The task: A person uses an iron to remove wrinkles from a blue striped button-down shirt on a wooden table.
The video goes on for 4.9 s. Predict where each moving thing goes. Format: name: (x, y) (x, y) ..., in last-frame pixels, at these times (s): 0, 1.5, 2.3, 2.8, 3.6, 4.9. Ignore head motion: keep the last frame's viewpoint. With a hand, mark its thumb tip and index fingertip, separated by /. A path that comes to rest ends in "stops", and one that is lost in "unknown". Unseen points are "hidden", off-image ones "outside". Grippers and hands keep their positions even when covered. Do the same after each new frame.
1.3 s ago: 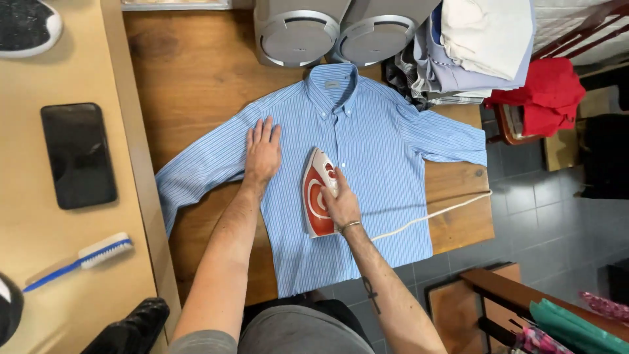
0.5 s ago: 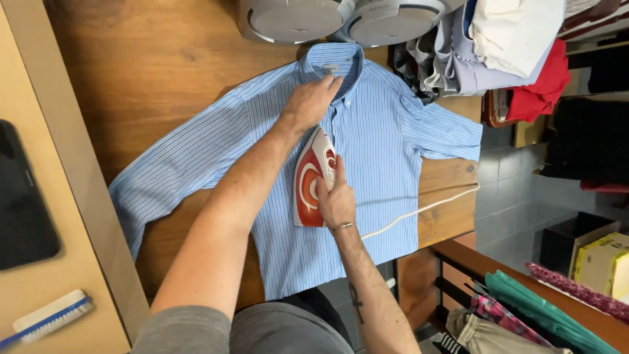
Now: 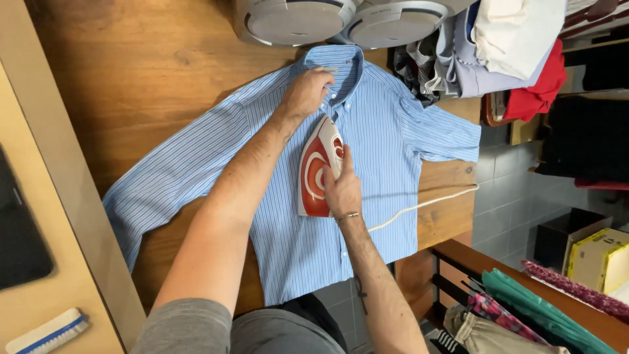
red and white steam iron: (321, 168) (298, 225) (305, 260) (315, 282) (316, 293) (334, 305)
blue striped button-down shirt: (337, 174) (337, 179) (337, 179) (343, 188) (339, 196) (334, 182)
left hand: (327, 93)/(332, 87) (258, 121)/(274, 102) (271, 173)/(261, 138) (272, 204)/(260, 194) (240, 220)/(238, 219) (233, 215)/(222, 224)
right hand: (320, 172)/(341, 148) (300, 238)/(302, 207) (297, 281)/(293, 249) (305, 302)/(299, 269) (310, 312)/(299, 285) (318, 314)/(314, 279)

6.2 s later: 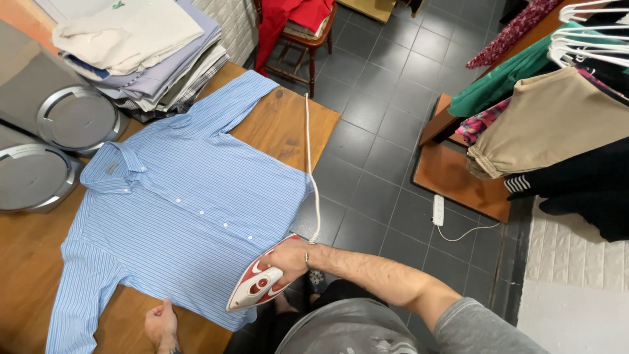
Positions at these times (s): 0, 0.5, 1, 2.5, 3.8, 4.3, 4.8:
red and white steam iron: (263, 277) (295, 188) (332, 131) (278, 97) (281, 103) stops
blue striped button-down shirt: (187, 211) (179, 207) (181, 207) (199, 202) (205, 161) (201, 173) (182, 195)
left hand: (167, 298)/(165, 307) (176, 298)/(172, 310) (178, 304)/(177, 312) (246, 306)/(236, 323) unknown
right hand: (275, 289)/(263, 268) (312, 195)/(303, 178) (356, 130)/(351, 126) (289, 101)/(280, 86) (299, 195)/(303, 194) (275, 211)/(274, 214) (279, 229)/(273, 215)

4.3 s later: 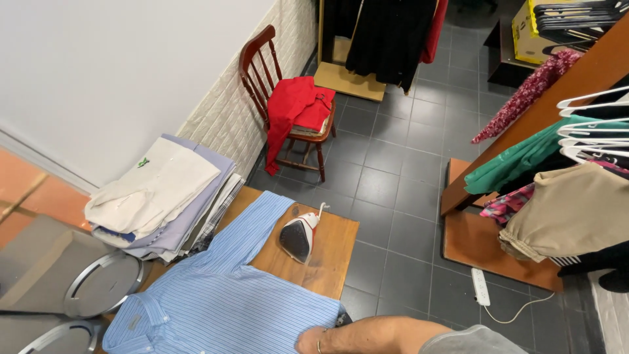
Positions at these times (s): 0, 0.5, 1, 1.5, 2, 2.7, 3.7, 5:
blue striped button-down shirt: (226, 320) (209, 342) (224, 353) outside (211, 341) (245, 315) outside outside
right hand: (306, 348)/(305, 349) outside/(303, 347) outside/(312, 337) (279, 350)/(286, 343) outside outside (318, 325)/(307, 326) (384, 319)/(388, 321)

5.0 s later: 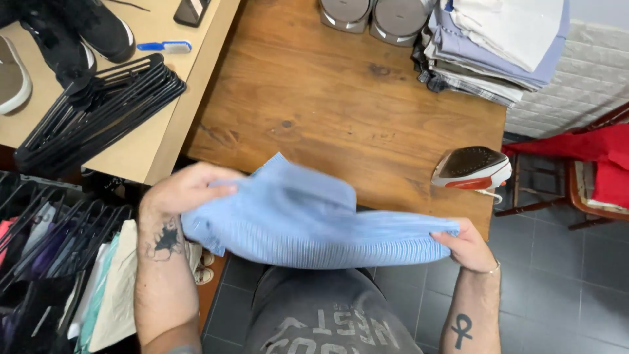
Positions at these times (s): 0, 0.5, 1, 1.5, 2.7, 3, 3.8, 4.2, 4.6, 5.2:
blue striped button-down shirt: (314, 226) (323, 179) (340, 94) (328, 86) (326, 53) (333, 72) (343, 96) (331, 107) (339, 107) (334, 104)
left hand: (234, 200)/(253, 195) (249, 112)/(253, 113) outside (326, 66)/(334, 52) (335, 113)/(339, 95) (355, 119)/(356, 107) (395, 155)/(387, 155) (318, 147)/(314, 152) (252, 126)/(249, 139) (229, 103)/(227, 101)
right hand: (426, 232)/(427, 234) (432, 175)/(428, 178) (450, 26)/(445, 35) (392, 136)/(403, 130) (578, 113)/(575, 111) (598, 129)/(593, 133) (535, 174)/(542, 179) (486, 254)/(483, 257) (418, 237)/(414, 241) (387, 220)/(389, 221)

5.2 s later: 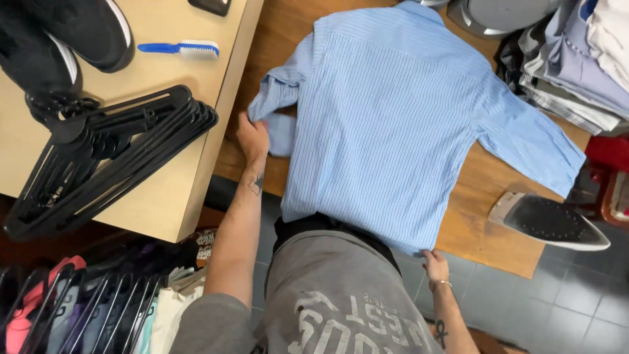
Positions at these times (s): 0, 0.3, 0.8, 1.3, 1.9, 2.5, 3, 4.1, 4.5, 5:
red and white steam iron: (547, 220) (547, 220) (547, 220) (547, 220) (547, 220) (547, 220) (547, 220) (547, 220) (549, 223) (592, 174)
blue striped button-down shirt: (383, 123) (384, 130) (379, 133) (378, 140) (379, 144) (376, 139) (373, 131) (380, 122) stops
left hand: (258, 125)/(255, 123) (279, 146)/(267, 138) (290, 208)/(280, 205) (263, 197)/(264, 196) (272, 199)/(270, 198) (268, 184)/(264, 179) (291, 112)/(284, 111) (423, 112)/(430, 89) (431, 94)/(441, 65) (433, 77)/(444, 52)
right hand: (424, 251)/(423, 249) (411, 256)/(420, 251) (411, 251)/(414, 251) (420, 255)/(422, 256) (426, 255)/(430, 254) (409, 256)/(411, 255) (411, 248)/(413, 249) (535, 252)/(563, 252) (533, 236)/(547, 228) (541, 192)/(554, 190)

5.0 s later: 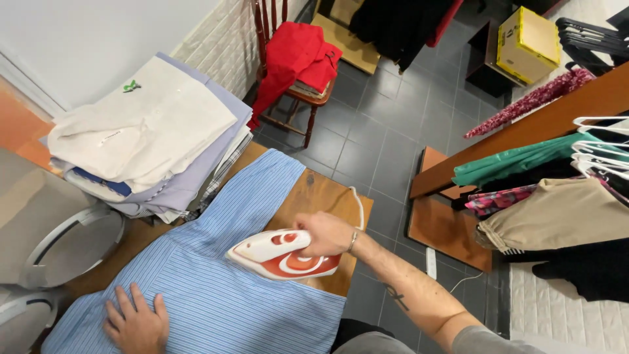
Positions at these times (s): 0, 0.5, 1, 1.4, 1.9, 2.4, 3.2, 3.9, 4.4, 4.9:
red and white steam iron: (285, 255) (198, 311) (170, 313) (153, 315) (153, 305) (153, 309) (196, 315) (256, 313) (258, 350) (304, 346)
left hand: (159, 299)/(131, 288) (134, 311)/(116, 293) (131, 314)/(111, 297) (130, 312)/(111, 296) (124, 312)/(113, 292) (119, 313)/(109, 291) (145, 307)/(112, 293) (153, 304)/(125, 296) (195, 325)/(169, 314) (191, 325)/(162, 315)
right hand: (298, 254)/(298, 236) (201, 306)/(195, 278) (188, 301)/(177, 278) (176, 293)/(168, 269) (175, 284)/(167, 262) (175, 292)/(165, 272) (212, 305)/(196, 282) (260, 301)/(255, 275) (271, 344)/(251, 326) (320, 350)/(298, 328)

